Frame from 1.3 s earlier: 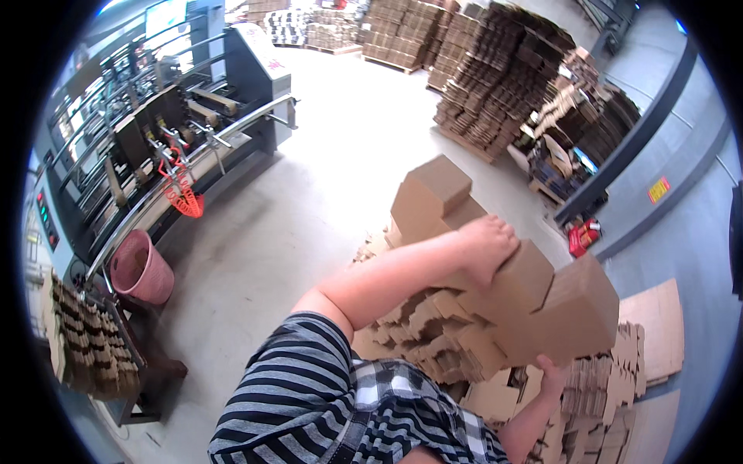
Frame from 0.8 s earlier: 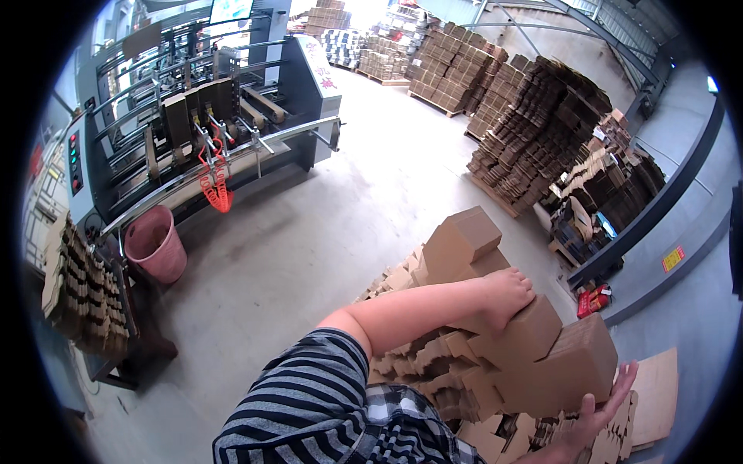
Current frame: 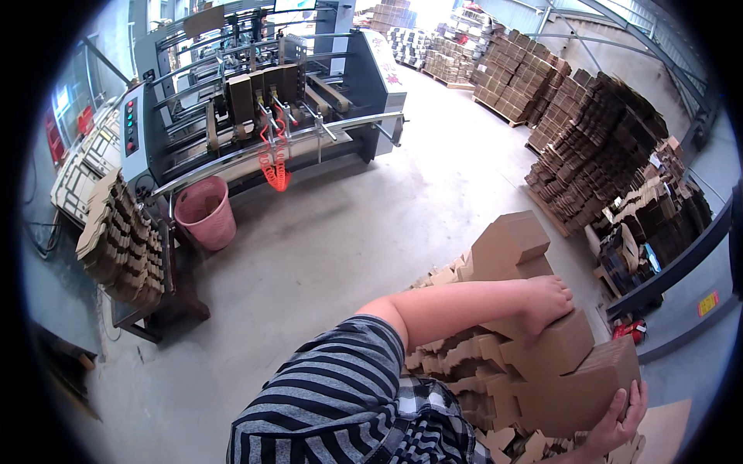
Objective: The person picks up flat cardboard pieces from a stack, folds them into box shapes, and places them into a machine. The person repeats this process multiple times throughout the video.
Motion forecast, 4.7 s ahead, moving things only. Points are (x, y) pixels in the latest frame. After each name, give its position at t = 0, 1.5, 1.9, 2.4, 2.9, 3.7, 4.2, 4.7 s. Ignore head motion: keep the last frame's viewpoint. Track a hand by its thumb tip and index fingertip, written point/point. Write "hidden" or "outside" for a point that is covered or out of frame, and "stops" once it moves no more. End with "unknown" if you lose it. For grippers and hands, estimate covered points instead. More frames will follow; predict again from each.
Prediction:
left hand: (525, 339)/(559, 313) (527, 345)/(562, 314) (529, 345)/(562, 314) (523, 334)/(566, 305) (519, 335)/(563, 307) (516, 340)/(559, 303) (520, 333)/(568, 299) (526, 337)/(566, 301)
right hand: (623, 393)/(640, 384) (599, 381)/(641, 355) (601, 393)/(641, 349) (598, 397)/(640, 365) (592, 397)/(635, 369) (572, 409)/(598, 390) (577, 409)/(599, 393) (586, 411)/(611, 391)

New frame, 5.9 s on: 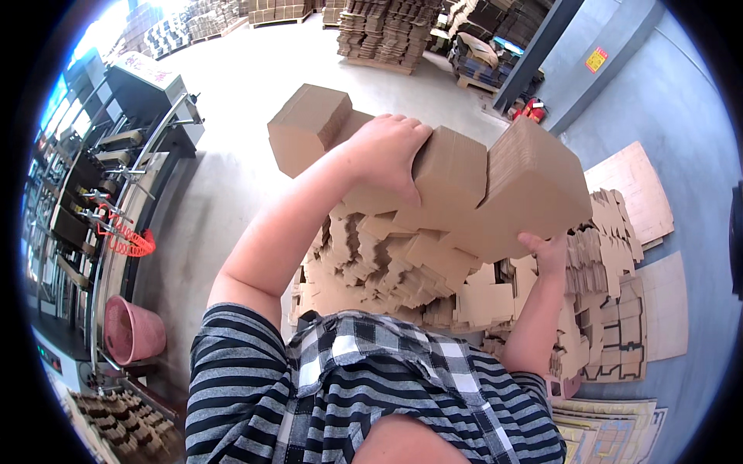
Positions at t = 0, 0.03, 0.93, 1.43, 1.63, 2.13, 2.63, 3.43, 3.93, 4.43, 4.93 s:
stack of flat brown die-cut cardboard blanks: (434, 191) (435, 192) (440, 188) (439, 188) (432, 188) (430, 189) (422, 190) (412, 195) (411, 199) (412, 200) (415, 194)
left hand: (410, 195)/(425, 132) (410, 195)/(424, 132) (416, 200)/(426, 147) (420, 197)/(428, 147) (417, 199)/(426, 146) (419, 200)/(428, 146) (431, 201)/(459, 147) (450, 192)/(468, 160) (450, 190)/(467, 159) (446, 184)/(462, 159) (444, 178)/(454, 148)
right hand: (519, 237)/(537, 202) (519, 237)/(536, 203) (522, 247)/(541, 211) (570, 196)/(602, 135) (515, 181)/(553, 130) (515, 186)/(553, 134) (291, 86)/(296, 86) (289, 101)/(296, 107) (280, 116)/(285, 129) (281, 121)/(286, 130) (304, 73)/(314, 84)

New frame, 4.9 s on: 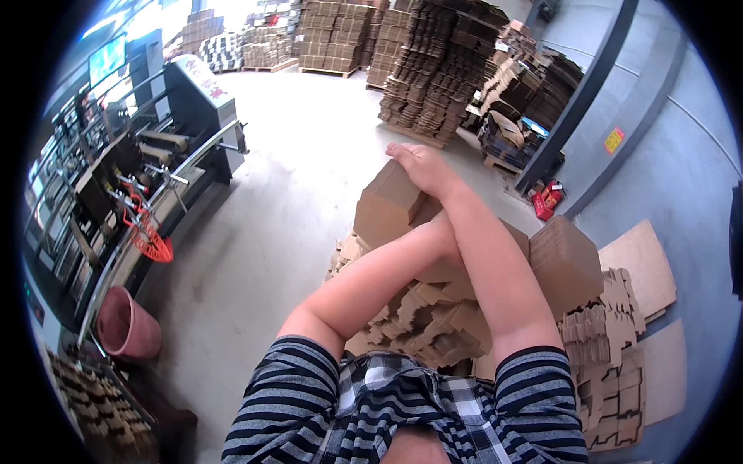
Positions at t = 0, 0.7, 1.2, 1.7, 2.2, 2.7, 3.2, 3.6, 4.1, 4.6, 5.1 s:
stack of flat brown die-cut cardboard blanks: (464, 267) (466, 263) (483, 260) (479, 263) (471, 255) (457, 246) (441, 231) (448, 236) (473, 244) (481, 254) (478, 249)
left hand: (489, 256)/(498, 231) (468, 271)/(483, 235) (459, 274)/(480, 217) (457, 278)/(475, 220) (457, 272)/(474, 218) (467, 262)/(472, 226) (458, 236)/(464, 208) (465, 246)/(466, 211) (472, 260)/(478, 222) (469, 270)/(479, 222) (481, 258)/(486, 229)
right hand: (389, 145)/(390, 155) (468, 141)/(464, 125) (556, 305)/(576, 278) (530, 313)/(544, 289) (518, 307)/(529, 285) (432, 280)/(431, 252) (388, 293)/(382, 264) (398, 291)/(395, 261) (416, 293)/(417, 264) (434, 302)/(442, 273) (436, 288)/(446, 258)

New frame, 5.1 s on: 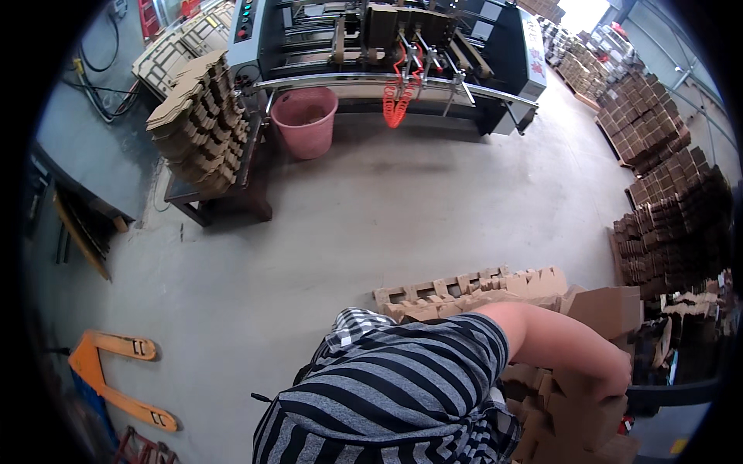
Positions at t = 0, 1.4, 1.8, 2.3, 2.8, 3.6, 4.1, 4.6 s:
stack of flat brown die-cut cardboard blanks: (586, 394) (578, 397) (575, 402) (676, 361) (721, 197) (489, 33) (447, 12) (449, 12)
left hand: (581, 402)/(603, 390) (572, 415)/(600, 400) (574, 415)/(598, 402) (676, 387)/(707, 357) (525, 258)/(570, 247) (293, 121)/(288, 102) (330, 76)/(328, 62) (320, 63)/(318, 55)
right hand: (542, 381)/(565, 372) (593, 410)/(624, 383) (589, 417)/(614, 399) unknown

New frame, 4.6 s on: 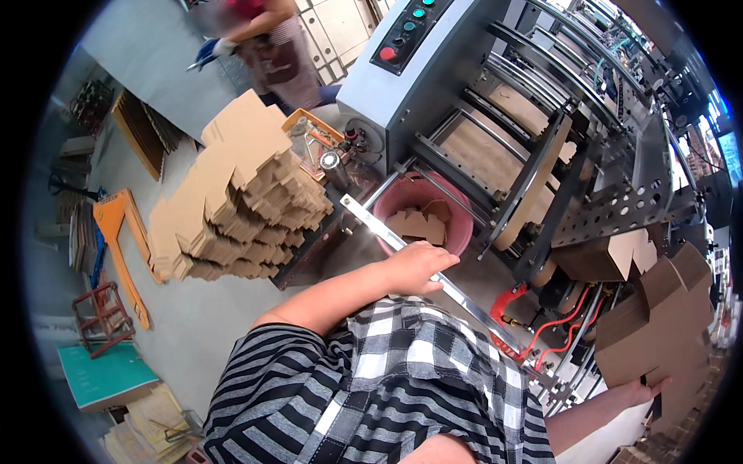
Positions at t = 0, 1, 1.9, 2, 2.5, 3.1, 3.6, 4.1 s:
stack of flat brown die-cut cardboard blanks: (662, 342) (668, 306) (671, 275) (674, 278) (660, 270) (663, 251) (653, 251) (656, 248)
left hand: (438, 286)/(454, 260) (476, 268)/(489, 248) (468, 265)/(480, 248) (465, 265)/(477, 248) (465, 266)/(471, 253) (468, 266)/(474, 254) (463, 268)/(470, 256) (455, 267)/(466, 251)
right hand: (670, 375)/(668, 370) (669, 335)/(674, 335) (670, 299)/(664, 294) (673, 302)/(667, 296) (661, 286)/(657, 285) (661, 262)/(653, 260) (670, 301)/(660, 302) (670, 293)/(657, 300)

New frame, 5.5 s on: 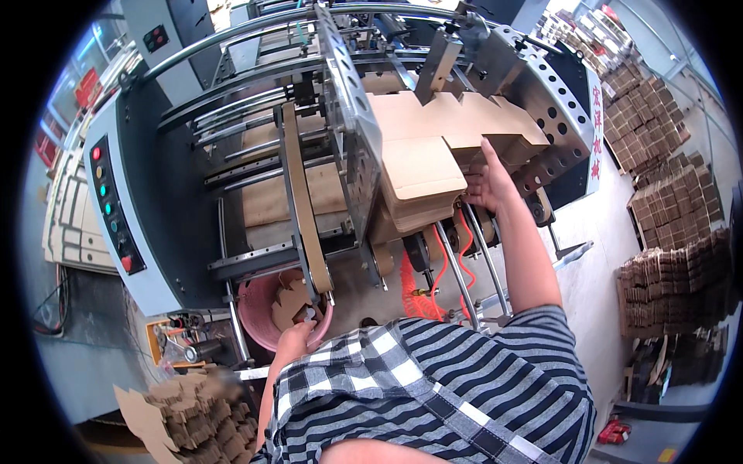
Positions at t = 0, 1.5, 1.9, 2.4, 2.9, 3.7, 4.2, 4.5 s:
left hand: (319, 342)/(314, 323) (316, 338)/(316, 323) (317, 333)/(316, 317) (321, 337)/(319, 321) (326, 330)/(329, 318) (330, 332)/(328, 316) (331, 332)/(333, 319) (339, 332)/(338, 318)
right hand: (485, 144)/(472, 171) (426, 214)/(431, 217) (457, 183)/(455, 185) (485, 178)/(485, 181) (475, 172)/(476, 173) (503, 177)/(506, 177) (515, 169)/(517, 168) (517, 161)/(519, 162)

